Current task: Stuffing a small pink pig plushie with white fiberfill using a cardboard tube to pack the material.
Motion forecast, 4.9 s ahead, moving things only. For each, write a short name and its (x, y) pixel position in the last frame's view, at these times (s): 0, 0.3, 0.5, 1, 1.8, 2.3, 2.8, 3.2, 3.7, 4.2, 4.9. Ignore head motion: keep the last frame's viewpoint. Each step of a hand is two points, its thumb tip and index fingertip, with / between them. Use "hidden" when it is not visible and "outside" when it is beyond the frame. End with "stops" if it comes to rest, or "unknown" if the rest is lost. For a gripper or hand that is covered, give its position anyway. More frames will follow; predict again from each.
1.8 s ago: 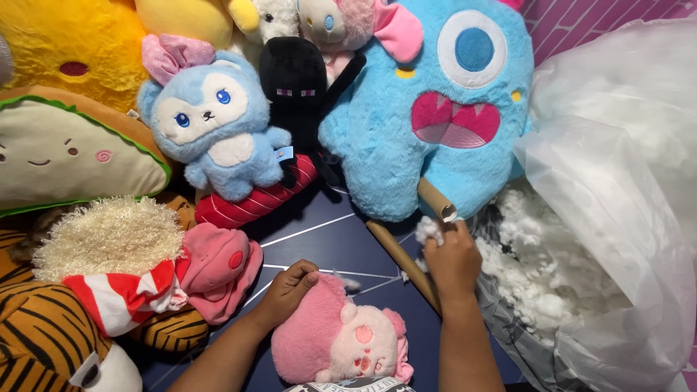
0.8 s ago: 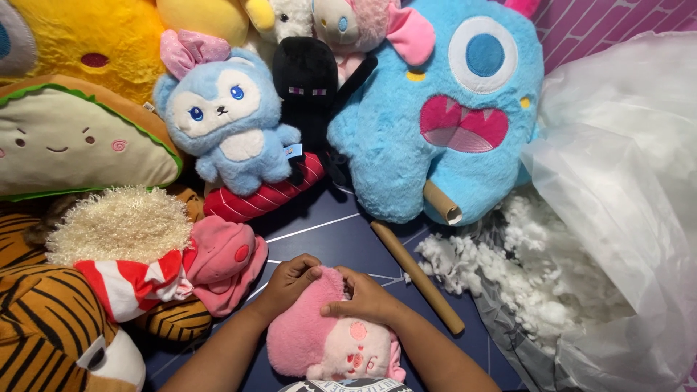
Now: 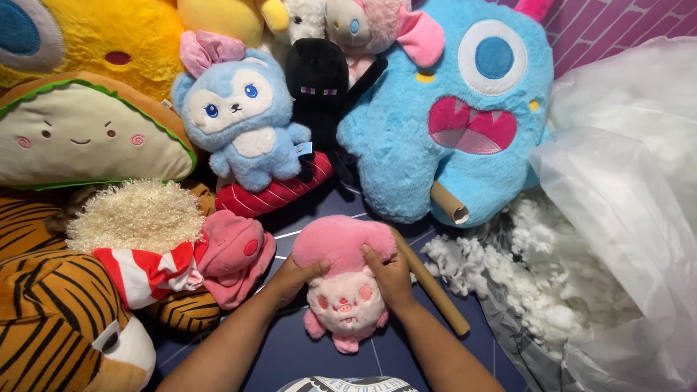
small pink pig plushie: (344, 279) (340, 275) (336, 277) (329, 274) (330, 274) (331, 280) (334, 267) (332, 280) (336, 273) (331, 277) (332, 277)
left hand: (330, 261)/(323, 235) (324, 252)/(314, 229) (329, 257)/(321, 234) (321, 247)/(326, 241) (323, 248)/(327, 237) (328, 254)/(331, 236) (324, 243)/(323, 224) (330, 257)/(330, 236) (330, 248)/(328, 228) (330, 252)/(331, 234) (330, 256)/(329, 234)
right hand: (361, 246)/(366, 240) (359, 248)/(371, 236) (356, 254)/(359, 265) (382, 256)/(363, 257) (376, 241)/(372, 237) (355, 264)/(361, 269) (378, 251)/(372, 234) (357, 257)/(355, 278) (366, 246)/(380, 234) (363, 257)/(365, 240) (359, 262)/(353, 265)

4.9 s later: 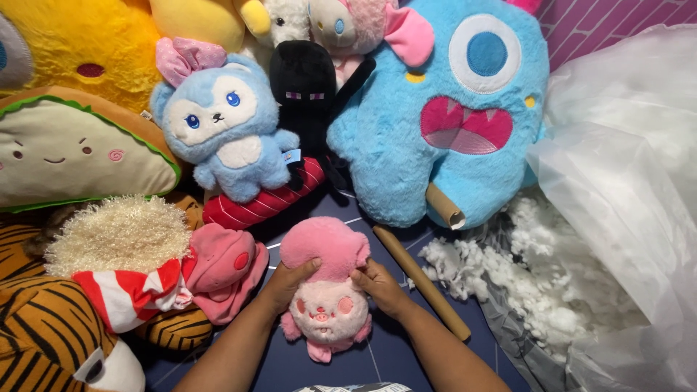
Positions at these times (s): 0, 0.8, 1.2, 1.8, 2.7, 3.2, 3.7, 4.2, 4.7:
small pink pig plushie: (326, 285) (332, 278) (329, 275) (329, 277) (336, 283) (341, 287) (337, 313) (335, 325) (343, 328)
left hand: (323, 263)/(322, 240) (323, 257)/(320, 236) (312, 253)/(312, 234) (315, 257)/(315, 236) (330, 270)/(325, 245) (340, 268)/(339, 246) (327, 261)/(315, 243) (332, 288)/(320, 280) (343, 297)/(327, 282)
right hand: (354, 268)/(347, 271) (379, 245)/(366, 247) (432, 236)/(420, 233) (375, 252)/(379, 247) (374, 251)/(368, 239) (349, 259)/(345, 268) (352, 269)/(356, 290) (348, 274)/(353, 297) (347, 276)/(358, 300)

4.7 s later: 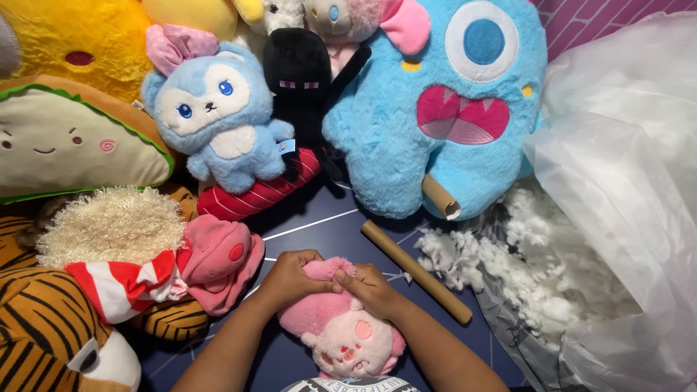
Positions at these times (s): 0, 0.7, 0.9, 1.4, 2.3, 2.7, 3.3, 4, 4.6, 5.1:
small pink pig plushie: (339, 320) (332, 315) (328, 316) (318, 317) (321, 307) (318, 311) (317, 311) (317, 312) (326, 307) (326, 307)
left hand: (339, 290)/(323, 274) (327, 264)/(322, 268) (324, 260)/(324, 261) (316, 249)/(314, 252) stops
right hand: (343, 268)/(353, 293) (334, 271)/(344, 281) (335, 270)/(337, 277) (321, 306)/(332, 288) (321, 291)/(329, 268) (313, 300)/(346, 298) (313, 296)/(321, 273) (315, 294)/(336, 298) (421, 286)/(418, 259) (420, 294)/(408, 261)

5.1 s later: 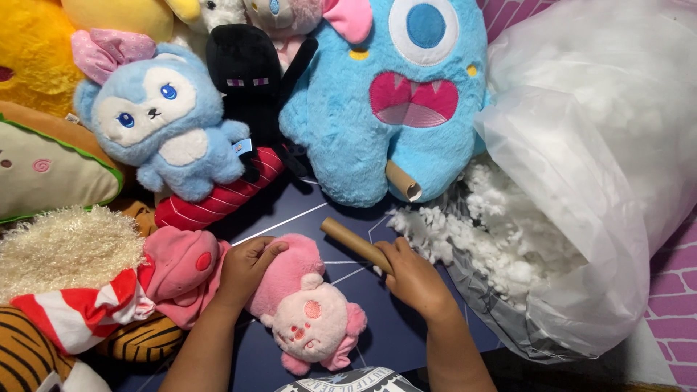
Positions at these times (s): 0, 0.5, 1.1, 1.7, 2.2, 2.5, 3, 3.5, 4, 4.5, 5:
small pink pig plushie: (304, 302) (303, 303) (303, 303) (304, 304) (317, 284) (326, 292) (327, 305) stops
long cardboard tube: (381, 259) (382, 262) (363, 346) (363, 346) (444, 267) (425, 263) (385, 291) (389, 287) (391, 280) (374, 269) (357, 285)
left hand: (284, 242)/(283, 245) (283, 243)/(283, 246) (284, 244)/(283, 247) (285, 245)/(284, 248) (270, 242)/(278, 243) (267, 258)/(282, 252) (274, 260)/(290, 258) (279, 262)/(288, 260) (281, 263)/(290, 262) stops
right hand: (394, 276)/(380, 245) (371, 263)/(373, 245) (375, 267)/(374, 252) (349, 277)/(356, 255) (436, 263)/(443, 254) (451, 260)/(445, 264) (373, 295)/(378, 295) (368, 288)/(377, 290) (365, 281)/(374, 282) (350, 269)/(361, 276) (334, 284)/(343, 285)

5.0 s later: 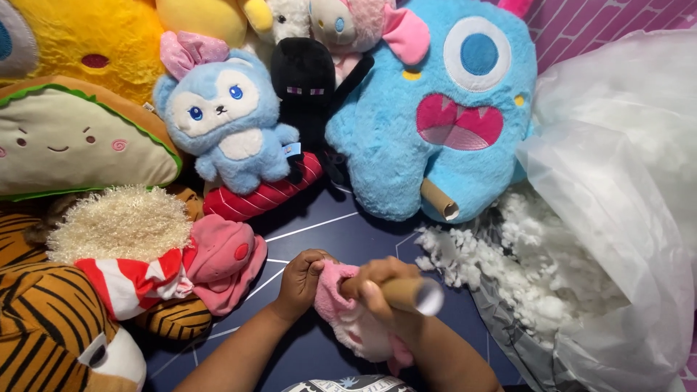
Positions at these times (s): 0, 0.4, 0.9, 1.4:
long cardboard tube: (390, 292) (405, 284) (411, 249) (392, 247)
left hand: (318, 262)/(325, 261) (316, 261)/(323, 261) (330, 296)/(341, 258) (340, 268)/(336, 271)
right hand: (371, 287)/(379, 289) (388, 277)/(397, 282) (396, 237)/(405, 252) (372, 240)/(382, 252)

